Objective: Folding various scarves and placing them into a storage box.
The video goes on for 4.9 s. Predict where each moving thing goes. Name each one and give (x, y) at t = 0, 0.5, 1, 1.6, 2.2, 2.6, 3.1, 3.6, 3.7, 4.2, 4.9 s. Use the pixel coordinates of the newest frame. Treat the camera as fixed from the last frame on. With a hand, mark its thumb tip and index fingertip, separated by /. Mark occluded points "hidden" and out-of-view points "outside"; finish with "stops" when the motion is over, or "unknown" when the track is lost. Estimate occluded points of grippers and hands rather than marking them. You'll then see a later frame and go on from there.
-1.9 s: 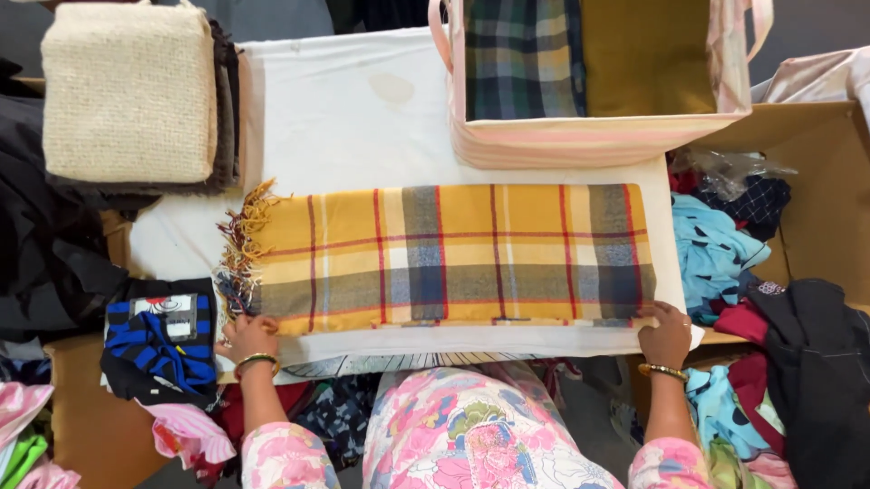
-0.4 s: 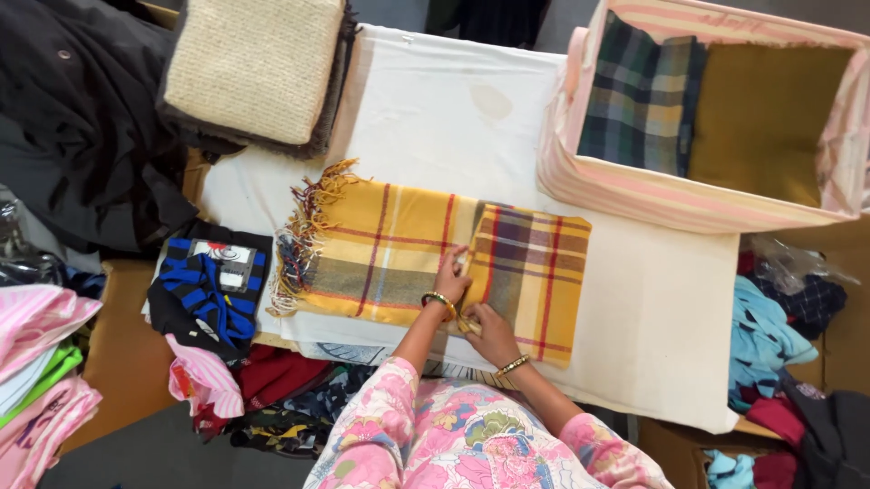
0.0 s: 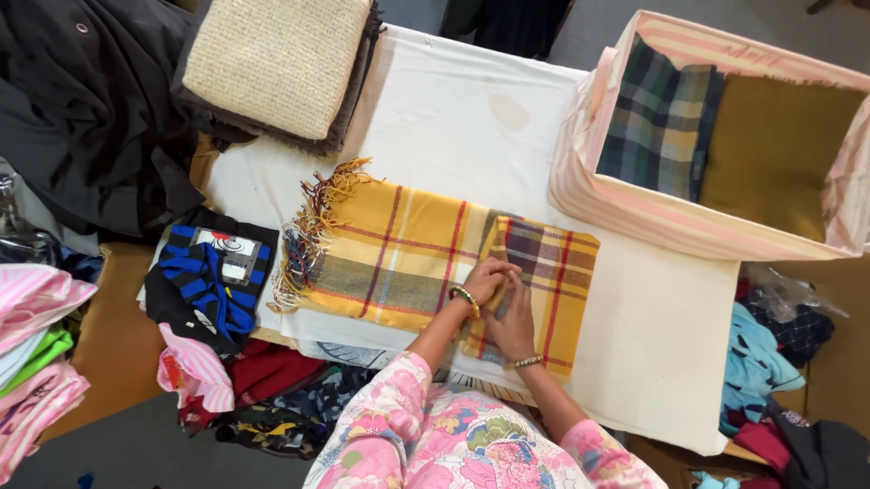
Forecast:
yellow plaid scarf: (451, 269) (452, 265) (447, 260) (450, 269) (450, 269) (450, 269) (447, 277) (443, 277) (439, 278) (416, 272) (413, 281)
left hand: (497, 274)/(512, 265) (516, 265)/(522, 245) (507, 225)/(495, 203) (473, 215)/(472, 193) (477, 297)/(474, 292) (442, 325)/(435, 315) (470, 333)/(458, 306) (370, 322)/(346, 316) (346, 317)/(318, 317) (313, 300)/(286, 299) (317, 312)/(321, 304)
right hand: (482, 309)/(506, 274) (526, 297)/(537, 270) (518, 301)/(533, 281) (475, 323)/(489, 286) (490, 308)/(496, 283) (488, 290)/(493, 261) (504, 233)/(496, 218) (449, 226)/(441, 205) (425, 223)/(416, 204) (337, 194)/(320, 176) (345, 198)/(335, 195)

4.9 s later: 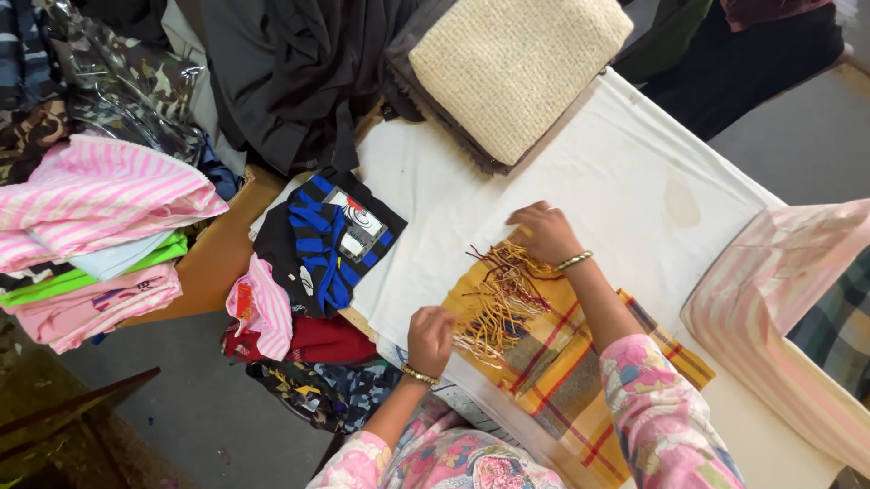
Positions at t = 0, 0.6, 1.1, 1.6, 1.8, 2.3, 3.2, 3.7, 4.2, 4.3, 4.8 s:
yellow plaid scarf: (568, 353) (573, 367) (627, 399) (632, 400) (632, 397) (639, 408) (610, 409) (681, 476) outside outside (838, 294)
left hand: (452, 330)/(458, 324) (476, 348)/(461, 310) (602, 476)/(628, 463) outside/(639, 479) outside/(646, 486) (629, 414)/(634, 407) (680, 403)/(691, 409) (741, 417)/(738, 418) outside outside outside
right hand: (523, 232)/(514, 225) (555, 255)/(550, 254) (698, 360)/(695, 353) (704, 385)/(705, 382) (701, 384)/(700, 377) (632, 427)/(671, 420) (606, 460)/(642, 463) outside outside outside (820, 369)/(833, 355)

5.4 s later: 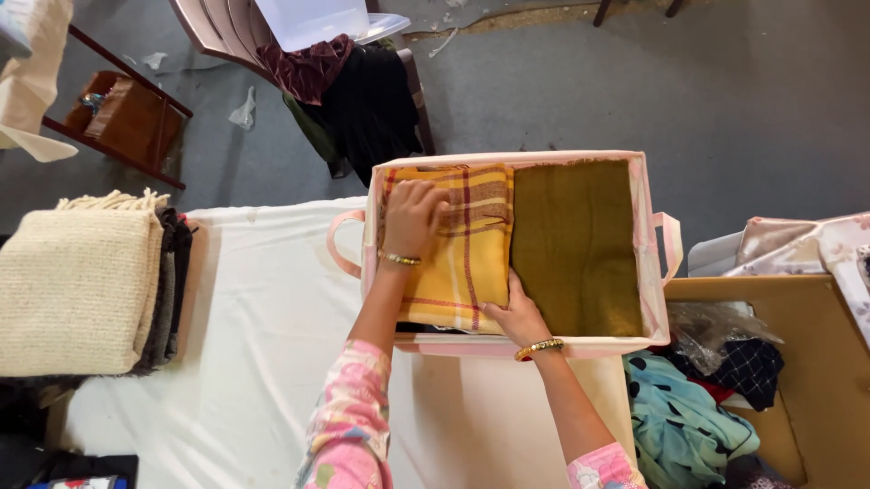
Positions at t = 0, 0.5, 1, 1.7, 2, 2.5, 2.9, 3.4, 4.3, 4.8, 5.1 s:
cream knitted scarf: (75, 291) (75, 291) (75, 291) (75, 291) (75, 291) (75, 291) (75, 291) (75, 291) (82, 297) (154, 344) (259, 423)
left hand: (445, 209)/(443, 194) (423, 262)/(416, 233) (430, 289)/(411, 250) (443, 213)/(433, 183) (453, 212)/(442, 176) (458, 332)/(453, 257) (456, 334)/(441, 273) (313, 337)/(301, 324) (134, 328)/(148, 316) (159, 402)/(178, 380) (193, 420)/(239, 392)
right hand: (483, 304)/(508, 265) (496, 302)/(515, 251) (493, 297)/(511, 245) (456, 273)/(457, 218) (440, 317)/(441, 259) (465, 263)/(476, 207) (483, 311)/(478, 246) (447, 382)/(444, 367) (189, 343)/(200, 324) (207, 339)/(208, 309) (326, 407)/(319, 370)

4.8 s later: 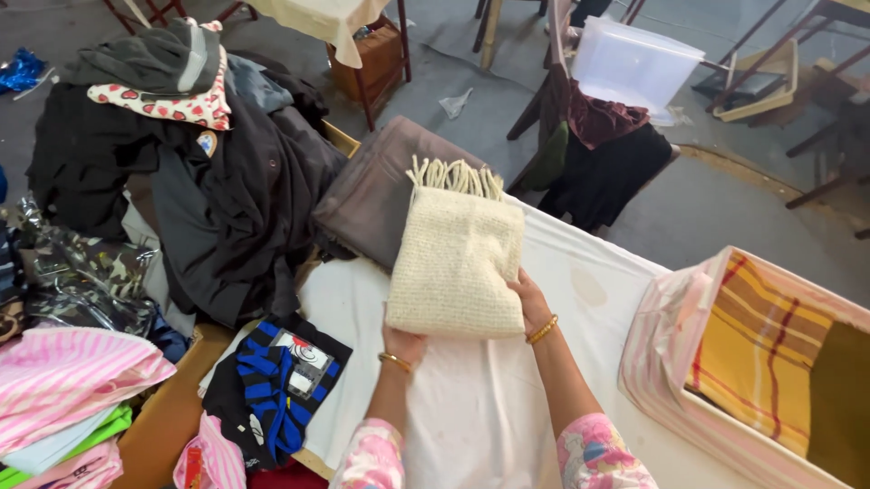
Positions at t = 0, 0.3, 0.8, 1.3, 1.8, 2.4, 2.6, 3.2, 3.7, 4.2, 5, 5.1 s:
cream knitted scarf: (457, 261) (529, 380) (797, 441) outside outside (869, 400) (849, 402) (833, 396) (822, 398) (815, 391) (795, 392) (788, 389)
left hand: (392, 303)/(412, 295) (448, 340)/(471, 338) (704, 427)/(678, 382) (864, 332)/(824, 299) (836, 361)/(840, 319) outside outside outside (834, 310)/(819, 304) (854, 301)/(820, 291) outside outside
right hand: (505, 284)/(502, 259) (573, 401)/(562, 364) outside/(837, 454) outside outside outside outside outside outside outside outside outside

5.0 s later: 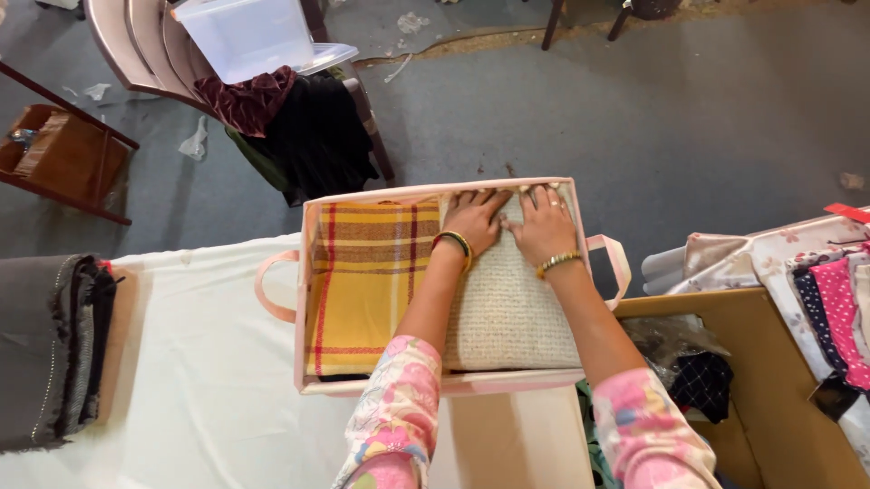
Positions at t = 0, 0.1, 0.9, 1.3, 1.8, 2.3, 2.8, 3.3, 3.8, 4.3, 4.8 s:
cream knitted scarf: (510, 280) (512, 276) (521, 263) (549, 246) stops
dark brown scarf with studded trim: (38, 353) (38, 353) (38, 353) (38, 353) (38, 353) (21, 339) (6, 347) outside (157, 421) (191, 468) (238, 446)
left hand: (502, 217)/(509, 188) (505, 217)/(510, 185) (508, 350)/(518, 311) (407, 344)/(393, 294) (92, 404)/(80, 406) (30, 385)/(38, 405) (32, 387)/(7, 406) (13, 387)/(21, 378) (205, 473)/(197, 465) outside outside
right hand: (507, 221)/(523, 191) (512, 205)/(521, 184) (528, 330)/(513, 267) (537, 320)/(525, 262) outside outside outside outside (244, 440)/(230, 448) (266, 484)/(274, 452) (317, 479)/(322, 453)

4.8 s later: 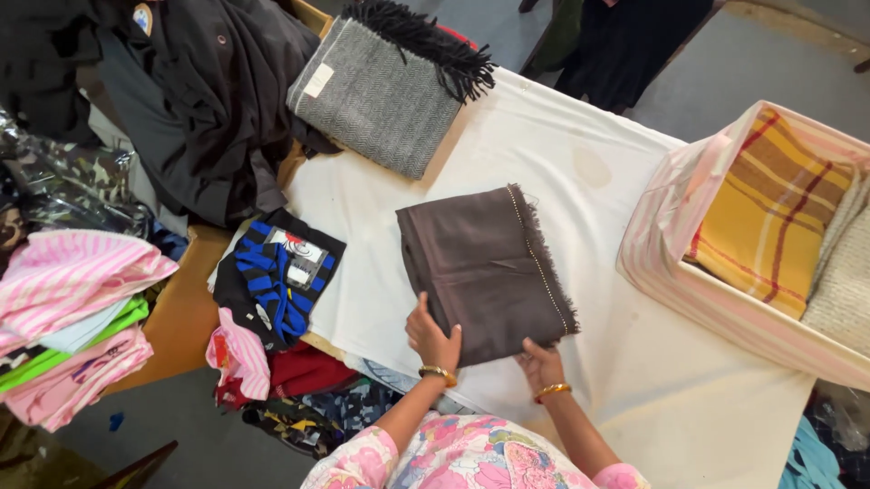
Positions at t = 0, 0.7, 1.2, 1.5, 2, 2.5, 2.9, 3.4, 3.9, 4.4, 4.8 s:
dark brown scarf with studded trim: (487, 276) (486, 278) (543, 303) (586, 366) (574, 373) (558, 371) (508, 352) (535, 358) (541, 378) (584, 328) (547, 353)
left hand: (460, 327)/(427, 300) (495, 296)/(498, 286) (434, 220)/(444, 201) (412, 265)/(416, 251) (560, 404)/(562, 363) (390, 298)/(388, 278) (273, 258)/(272, 239) (258, 249)/(265, 221) (297, 249)/(303, 230) (303, 212)/(316, 183) (299, 259)/(303, 242)
right hand: (527, 343)/(532, 325) (496, 338)/(499, 339) (673, 385)/(675, 377) (768, 444)/(769, 436) (694, 447)/(720, 445) (690, 454)/(716, 453) (715, 459)/(737, 458) outside outside outside outside

